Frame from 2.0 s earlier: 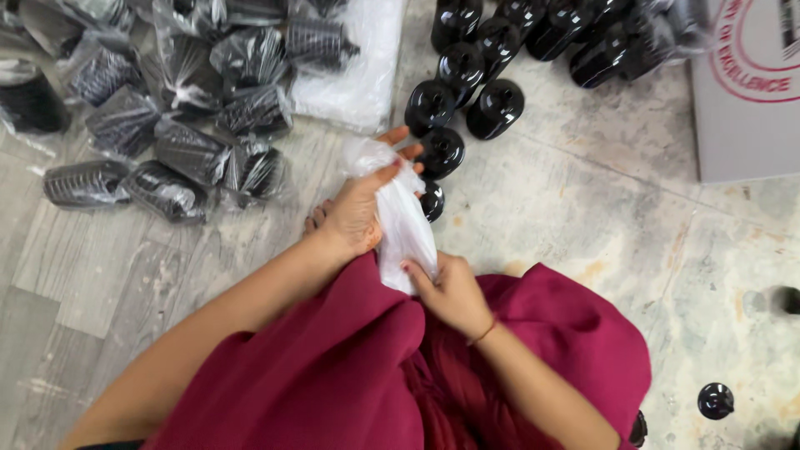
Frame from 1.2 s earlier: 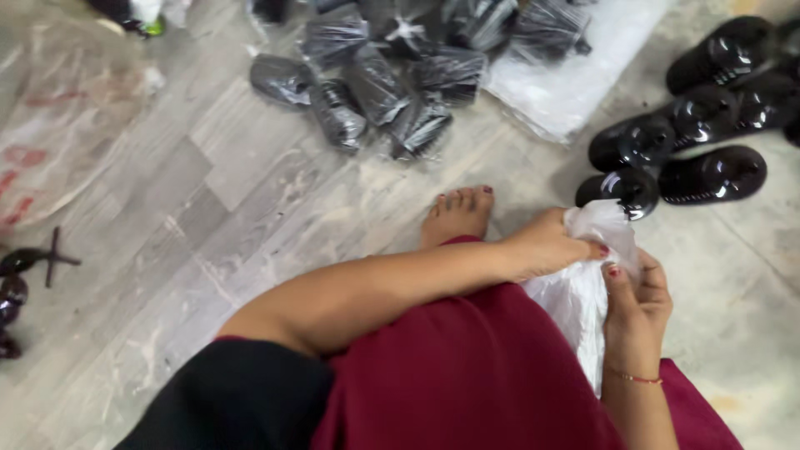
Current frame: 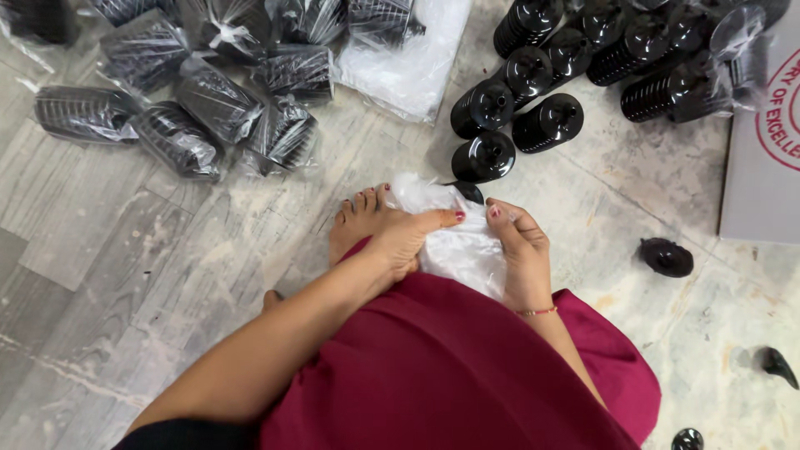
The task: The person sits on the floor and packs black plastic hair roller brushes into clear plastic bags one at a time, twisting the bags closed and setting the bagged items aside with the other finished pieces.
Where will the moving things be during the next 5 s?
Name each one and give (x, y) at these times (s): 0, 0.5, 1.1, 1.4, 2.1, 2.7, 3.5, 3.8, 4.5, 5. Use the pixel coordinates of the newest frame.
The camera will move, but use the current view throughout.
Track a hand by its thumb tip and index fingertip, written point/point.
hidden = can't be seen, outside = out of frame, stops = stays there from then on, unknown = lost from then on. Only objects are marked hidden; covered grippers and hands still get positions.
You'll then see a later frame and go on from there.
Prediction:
bunch of clear plastic bags: (455, 240) (459, 242) (460, 251) (424, 248) (438, 214) (434, 235) (496, 171) (497, 199) (421, 203) (423, 175)
single clear plastic bag: hidden hidden (501, 243) (485, 249) (470, 230) (471, 221) (540, 179) (544, 192) (539, 232) (545, 142)
ribbed black plastic roller stack: (466, 194) (466, 194) (466, 194) (466, 194) (466, 194) (460, 215) (533, 177) (529, 187) (505, 271) (530, 135)
left hand: (457, 214)/(448, 198) (456, 209)/(459, 198) (447, 188)/(463, 215) (434, 195)/(431, 204) (441, 196)/(431, 175) (434, 182)/(434, 176) (480, 163)/(493, 151) (491, 166)/(508, 158) (519, 153)/(518, 109) (502, 182)/(488, 164)
right hand: (496, 214)/(491, 205) (517, 206)/(509, 204) (554, 189)/(539, 226) (556, 207)/(547, 230) (495, 184)/(506, 192) (478, 194)/(477, 184) (577, 220)/(583, 214) (573, 192)/(583, 198) (630, 180)/(621, 184) (579, 145)/(584, 149)

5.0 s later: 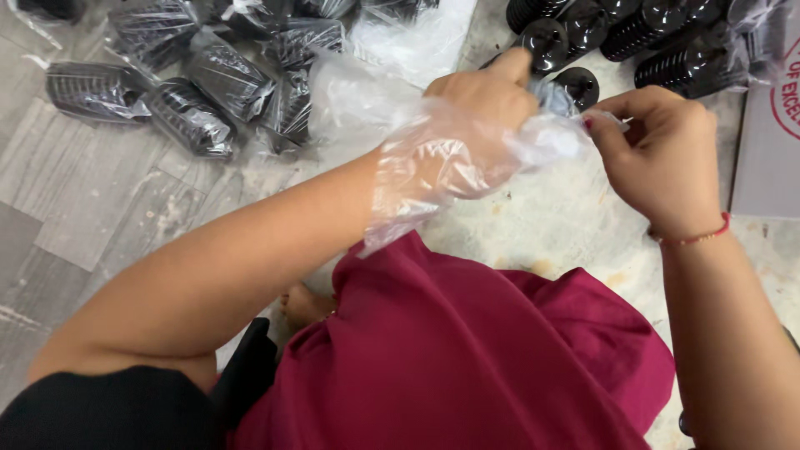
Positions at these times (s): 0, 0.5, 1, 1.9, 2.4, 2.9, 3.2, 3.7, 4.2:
bunch of clear plastic bags: (438, 150) (452, 208) (502, 208) (485, 221) (452, 207) (463, 216) (467, 218) (470, 226) (472, 226)
single clear plastic bag: (560, 115) (570, 141) (587, 160) (560, 162) (548, 142) (538, 133) (534, 113) (538, 126) (515, 133)
ribbed black plastic roller stack: (550, 103) hidden hidden (554, 181) (547, 148) (538, 137) (535, 111) (541, 128) (517, 135)
left hand: (517, 155)/(502, 138) (540, 118)/(546, 115) (558, 160)/(574, 125) (548, 131)/(559, 119) (541, 115)/(552, 108) (522, 124)/(530, 110) (514, 110)/(519, 101) (510, 107)/(519, 99) (496, 113)/(506, 113)
right hand: (594, 118)/(598, 122) (584, 149)/(573, 134) (571, 143)/(572, 143) (605, 134)/(604, 131) (471, 221)/(461, 213) (514, 186)/(530, 175) (514, 204)/(488, 159) (488, 202)/(501, 180) (495, 210)/(522, 185)

